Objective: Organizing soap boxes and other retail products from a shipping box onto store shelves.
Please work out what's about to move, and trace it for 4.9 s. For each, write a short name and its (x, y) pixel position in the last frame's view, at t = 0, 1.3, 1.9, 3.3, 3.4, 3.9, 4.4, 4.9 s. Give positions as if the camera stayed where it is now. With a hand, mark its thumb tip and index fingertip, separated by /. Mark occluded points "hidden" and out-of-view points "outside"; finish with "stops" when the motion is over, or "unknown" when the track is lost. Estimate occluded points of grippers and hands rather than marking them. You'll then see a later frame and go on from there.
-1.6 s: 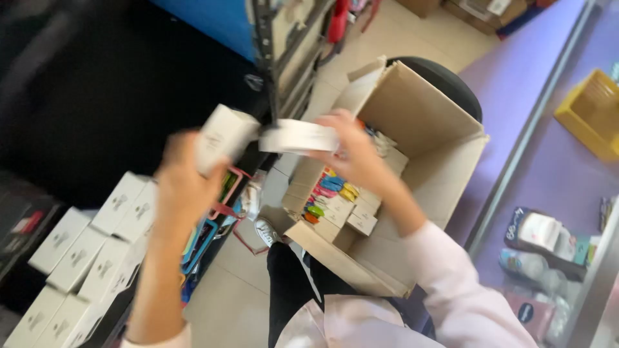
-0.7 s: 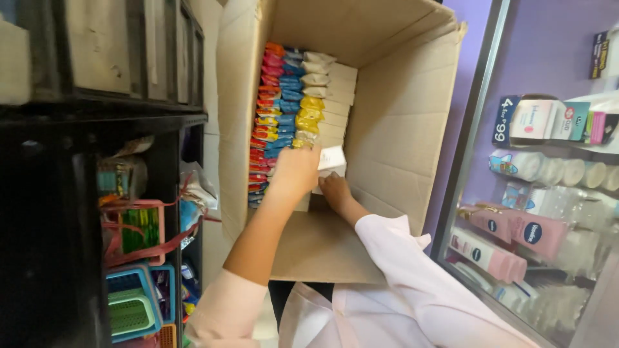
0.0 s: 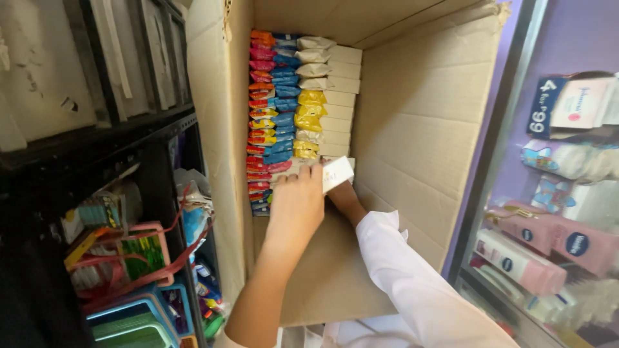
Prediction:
white Dove soap box: (335, 174) (325, 196) (329, 198) (336, 191) stops
left hand: (318, 192)/(316, 168) (337, 172)/(332, 156) (332, 159)/(324, 137) (327, 173)/(323, 154) (330, 223)/(328, 202) outside outside outside
right hand: (319, 183)/(314, 169) (330, 199)/(326, 192) (326, 204)/(314, 197) (330, 189)/(331, 185) (311, 190)/(310, 185) outside outside outside

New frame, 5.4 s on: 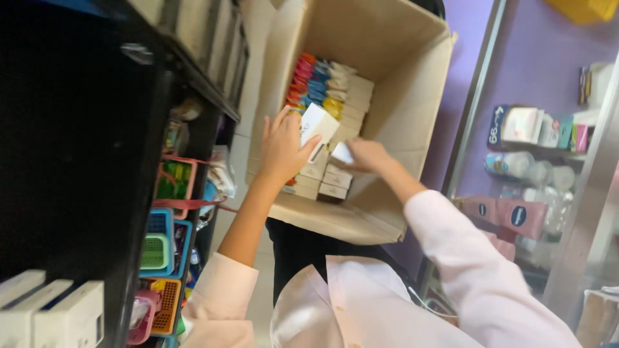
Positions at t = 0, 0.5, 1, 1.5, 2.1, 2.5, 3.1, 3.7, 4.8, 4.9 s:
white Dove soap box: (317, 130) (316, 118) (317, 117) (316, 114) (314, 109) (310, 108) stops
white Dove soap box: (342, 153) (326, 190) (331, 192) (325, 193) (330, 195) (327, 203) (331, 205) (333, 200) (323, 189) (321, 189)
left hand: (318, 138)/(300, 123) (317, 134)/(300, 115) (317, 133)/(299, 113) (317, 129)/(298, 110) (318, 125)/(298, 108) (316, 125)/(296, 107) (314, 125)/(295, 109) (319, 126)/(300, 108) (315, 126)/(296, 107) (314, 125)/(295, 106)
right hand: (346, 164)/(349, 149) (326, 202)/(329, 192) (336, 193)/(333, 187) (325, 204)/(325, 189) (341, 211)/(342, 203) (334, 214)/(338, 204) (336, 205)/(340, 209) (335, 203)/(338, 206) (310, 187)/(342, 188) (310, 187)/(339, 189)

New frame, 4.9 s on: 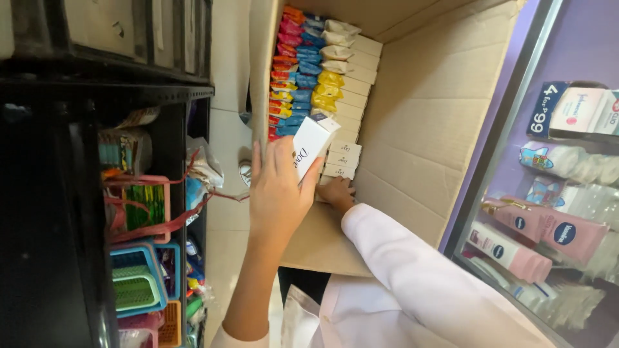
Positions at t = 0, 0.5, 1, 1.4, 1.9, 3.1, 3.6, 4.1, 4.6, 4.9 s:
white Dove soap box: (313, 143) (318, 138) (319, 134) (324, 137) (327, 138) (372, 136) (431, 149) (434, 150) (438, 155) (439, 156)
white Dove soap box: (324, 189) (326, 189) (327, 188) (340, 194) stops
left hand: (320, 160)/(291, 135) (324, 155)/(297, 132) (325, 155)/(297, 130) (328, 155)/(299, 130) (332, 156)/(302, 133) (358, 151)/(356, 127) (329, 154)/(333, 141) (357, 186)/(366, 177) (345, 183)/(358, 174) (347, 185)/(359, 182)
right hand: (310, 183)/(342, 178) (314, 188)/(327, 168) (321, 185)/(326, 182) (320, 179)/(331, 184) (346, 179)/(349, 188) (381, 148)/(371, 96) (426, 169)/(452, 147) (428, 169)/(458, 144) (430, 174)/(460, 149) (433, 174)/(462, 150)

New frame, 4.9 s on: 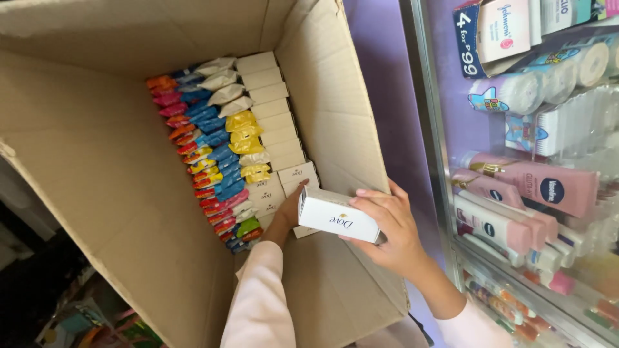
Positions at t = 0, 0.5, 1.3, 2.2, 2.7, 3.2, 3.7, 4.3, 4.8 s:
white Dove soap box: (339, 215) (340, 212) (333, 207) (329, 208) (325, 213) (328, 210) (329, 207) (326, 188) (322, 193)
white Dove soap box: (306, 231) (306, 231) hidden hidden hidden hidden hidden (317, 210) (315, 209)
left hand: (317, 210)/(326, 200) (324, 213)/(326, 192) (329, 218)/(333, 202) (324, 224)/(323, 207) (327, 223)/(324, 205) (329, 220)/(324, 201) (326, 206)/(325, 191) (326, 214)/(324, 190) (322, 195)/(319, 184)
right hand: (344, 233)/(355, 202) (344, 231)/(355, 200) (341, 230)/(352, 199) (336, 227)/(349, 194) (332, 230)/(343, 198) (335, 229)/(345, 198) (335, 227)/(346, 196) (334, 212)/(344, 179) (331, 214)/(339, 185)

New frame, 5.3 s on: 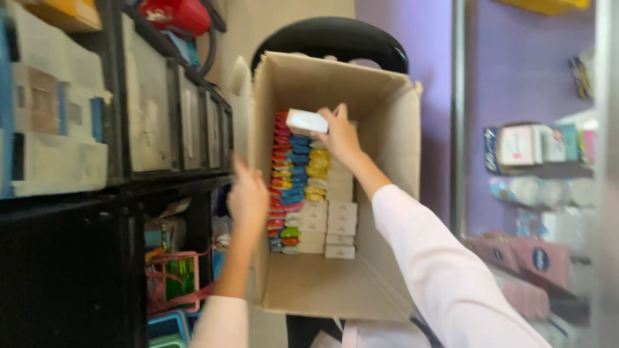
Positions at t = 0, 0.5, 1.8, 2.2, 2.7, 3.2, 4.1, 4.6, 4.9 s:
white Dove soap box: (308, 123) (291, 111) (292, 95) stops
left hand: (256, 168)/(236, 149) (262, 165)/(250, 150) outside outside outside outside outside outside outside
right hand: (312, 133)/(319, 113) (307, 115)/(303, 101) outside outside outside outside unknown

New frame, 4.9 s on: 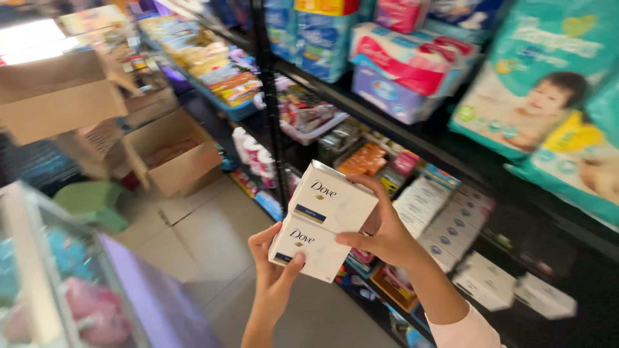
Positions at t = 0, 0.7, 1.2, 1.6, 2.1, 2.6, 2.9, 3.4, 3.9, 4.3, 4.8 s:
white Dove soap box: (334, 198) outside outside outside outside outside stops
white Dove soap box: (309, 248) (455, 346) outside outside outside outside outside outside outside stops
white Dove soap box: (546, 296) (546, 296) (546, 296) (546, 296) (546, 296) (546, 296) (546, 296) (546, 296) (546, 296) (546, 296) (559, 291)
left hand: (304, 256)/(276, 226) (451, 340)/(452, 314) outside outside outside outside outside outside outside (421, 264)/(430, 263) (444, 277)/(458, 275)
right hand: (341, 242)/(350, 179) outside outside outside outside outside outside outside outside (510, 331)/(513, 325) (562, 304)/(579, 290)

